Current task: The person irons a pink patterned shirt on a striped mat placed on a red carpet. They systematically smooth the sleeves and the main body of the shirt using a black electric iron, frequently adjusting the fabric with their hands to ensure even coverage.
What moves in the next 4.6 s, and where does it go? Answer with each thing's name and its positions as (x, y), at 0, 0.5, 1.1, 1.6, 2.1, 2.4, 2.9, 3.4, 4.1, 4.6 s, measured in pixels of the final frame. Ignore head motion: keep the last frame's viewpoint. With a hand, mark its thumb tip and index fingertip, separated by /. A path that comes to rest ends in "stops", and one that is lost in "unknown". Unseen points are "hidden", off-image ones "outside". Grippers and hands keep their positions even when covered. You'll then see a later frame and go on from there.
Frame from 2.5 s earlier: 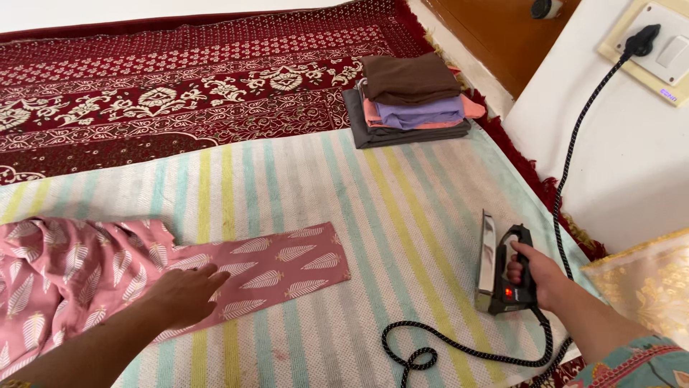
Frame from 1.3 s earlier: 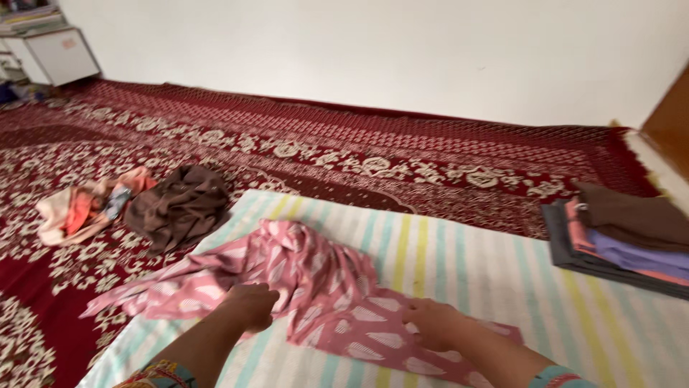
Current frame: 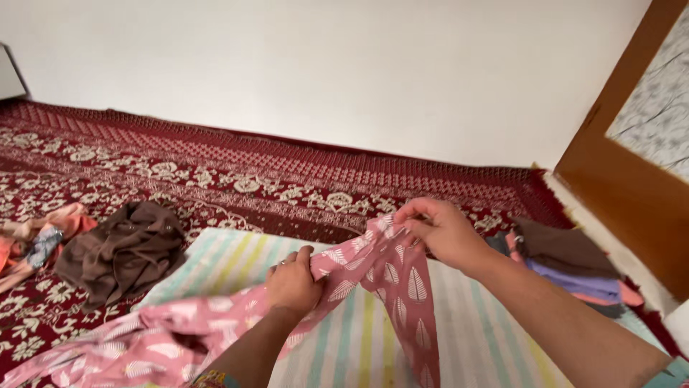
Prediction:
pink leaf-patterned shirt: (334, 275) (400, 240) (496, 215) (545, 216) outside (673, 310) (375, 251) (320, 346) (333, 341) (344, 339)
left hand: (324, 278)/(309, 249) (270, 178)/(270, 163) outside outside (611, 34)/(565, 51) (521, 249)/(484, 257) (217, 211)/(222, 217) outside/(267, 382) outside outside
right hand: (405, 225)/(399, 224) (574, 93)/(553, 92) outside outside outside (669, 131)/(650, 107) (426, 116)/(426, 77) outside (481, 368)/(488, 376) outside

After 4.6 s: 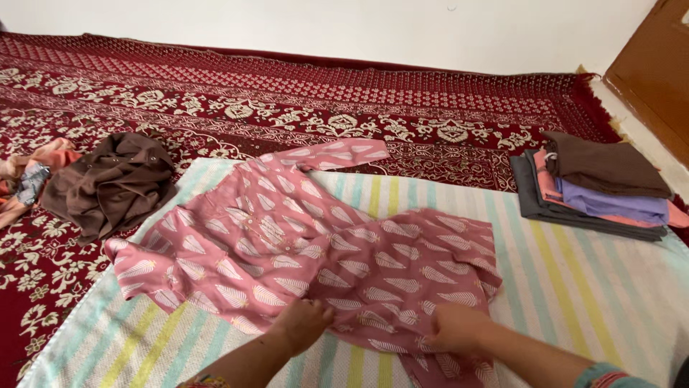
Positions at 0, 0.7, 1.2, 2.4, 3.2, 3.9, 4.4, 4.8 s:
pink leaf-patterned shirt: (328, 264) (332, 233) (346, 232) (339, 250) (389, 135) (380, 248) (374, 251) (376, 257)
left hand: (316, 328)/(322, 317) (290, 254)/(290, 228) (232, 272)/(235, 247) (154, 240)/(159, 235) (95, 19)/(108, 22) (189, 275)/(179, 284) (174, 310)/(172, 306) (200, 316)/(194, 314)
right hand: (429, 345)/(445, 342) (504, 237)/(485, 227) (574, 225)/(576, 223) (605, 335)/(605, 334) (685, 117)/(674, 113) (581, 335)/(561, 327) (573, 341)/(570, 330) (546, 328)/(537, 307)

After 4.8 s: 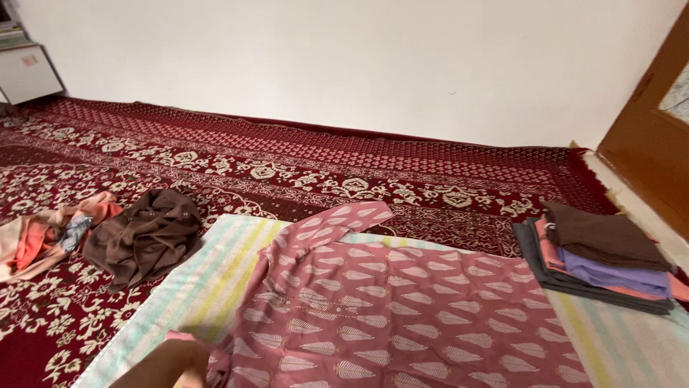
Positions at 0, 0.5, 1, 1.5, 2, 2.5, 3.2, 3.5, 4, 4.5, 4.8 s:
pink leaf-patterned shirt: (393, 318) (394, 313) (391, 309) (376, 292) (379, 285) (384, 283) (383, 295) (373, 296) (394, 310) stops
left hand: (215, 373)/(209, 370) (235, 337)/(227, 322) (215, 341)/(206, 341) (203, 331)/(198, 324) (264, 250)/(262, 250) (247, 240)/(241, 244) (205, 344)/(199, 341) (208, 317)/(206, 299) (417, 376)/(425, 368) (419, 384)/(425, 373) (408, 359)/(415, 343)
right hand: outside/(559, 383) (437, 355)/(434, 321) (398, 361)/(404, 324) (362, 347)/(376, 309) (344, 335)/(363, 297) (352, 324)/(362, 293) (373, 335)/(376, 308) (514, 373)/(506, 366) outside outside outside

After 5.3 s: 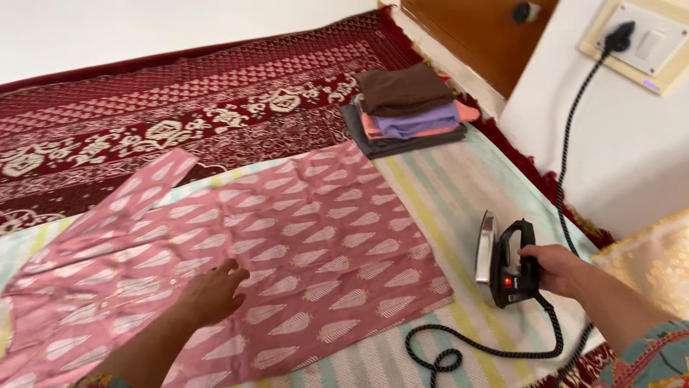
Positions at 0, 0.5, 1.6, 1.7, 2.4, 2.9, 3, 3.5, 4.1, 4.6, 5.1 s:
pink leaf-patterned shirt: (237, 264) (237, 264) (194, 258) (187, 257) (213, 257) (233, 252) (242, 255) (242, 255) (230, 273) (206, 278) (212, 280)
black corded electric iron: (506, 262) (371, 163) outside outside (75, 365) (75, 348) (84, 346) (253, 305) outside outside (177, 368)
left hand: (243, 297)/(244, 277) (41, 327)/(37, 305) outside outside (23, 372)/(15, 376) (62, 366)/(57, 365) (77, 368)/(84, 358) outside outside outside (103, 379)/(132, 344)
right hand: (521, 250)/(518, 256) (380, 149)/(380, 143) (63, 373)/(82, 353) (46, 380)/(65, 361) (107, 342)/(123, 324) (90, 325)/(108, 312) (99, 323)/(115, 310) (272, 279)/(286, 266) (152, 366)/(172, 352) outside (192, 341)/(209, 333)

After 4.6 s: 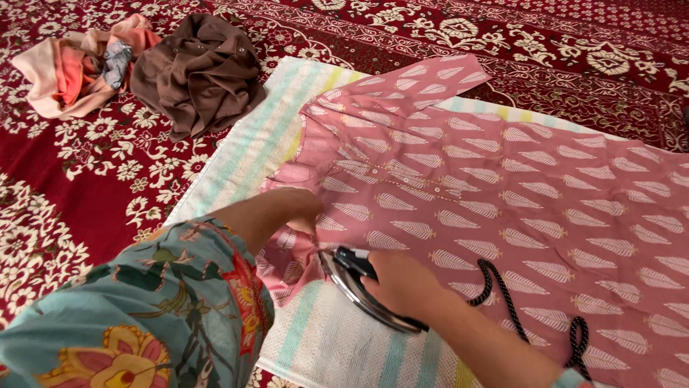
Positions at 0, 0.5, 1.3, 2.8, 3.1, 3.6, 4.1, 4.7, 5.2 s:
black corded electric iron: (364, 289) (436, 275) (583, 315) (559, 361) (501, 320) outside outside (531, 286) outside
left hand: (310, 241)/(303, 227) (350, 230)/(373, 217) (404, 262)/(435, 231) (407, 250)/(427, 223) (430, 249)/(435, 240) (474, 292)/(494, 256) (476, 298)/(493, 245) (474, 259)/(476, 223) (470, 257)/(462, 206)
right hand: (363, 278)/(376, 270) (443, 256)/(452, 257) (593, 310)/(593, 293) (564, 365)/(570, 351) (506, 315)/(522, 309) outside outside (537, 282)/(547, 278) outside

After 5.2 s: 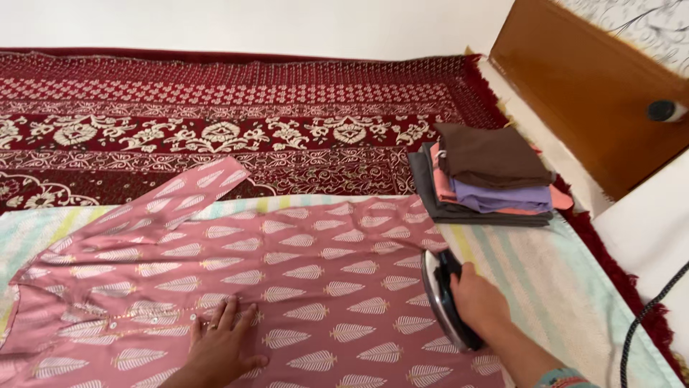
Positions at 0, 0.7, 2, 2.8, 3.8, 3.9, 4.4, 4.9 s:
black corded electric iron: (449, 299) (435, 321) (125, 266) (159, 277) (254, 244) (290, 239) (330, 279) (295, 273)
left hand: (267, 364)/(252, 306) (237, 362)/(233, 314) (84, 287)/(73, 273) (120, 274)/(123, 255) (192, 283)/(201, 249) (201, 286)/(199, 249) (203, 291)/(194, 246) (230, 287)/(237, 255)
right hand: (453, 274)/(466, 279) (433, 300)/(445, 309) (116, 251)/(132, 241) (149, 269)/(166, 257) (252, 222)/(268, 224) (287, 215)/(303, 220) (329, 268)/(335, 260) (298, 253)/(314, 254)

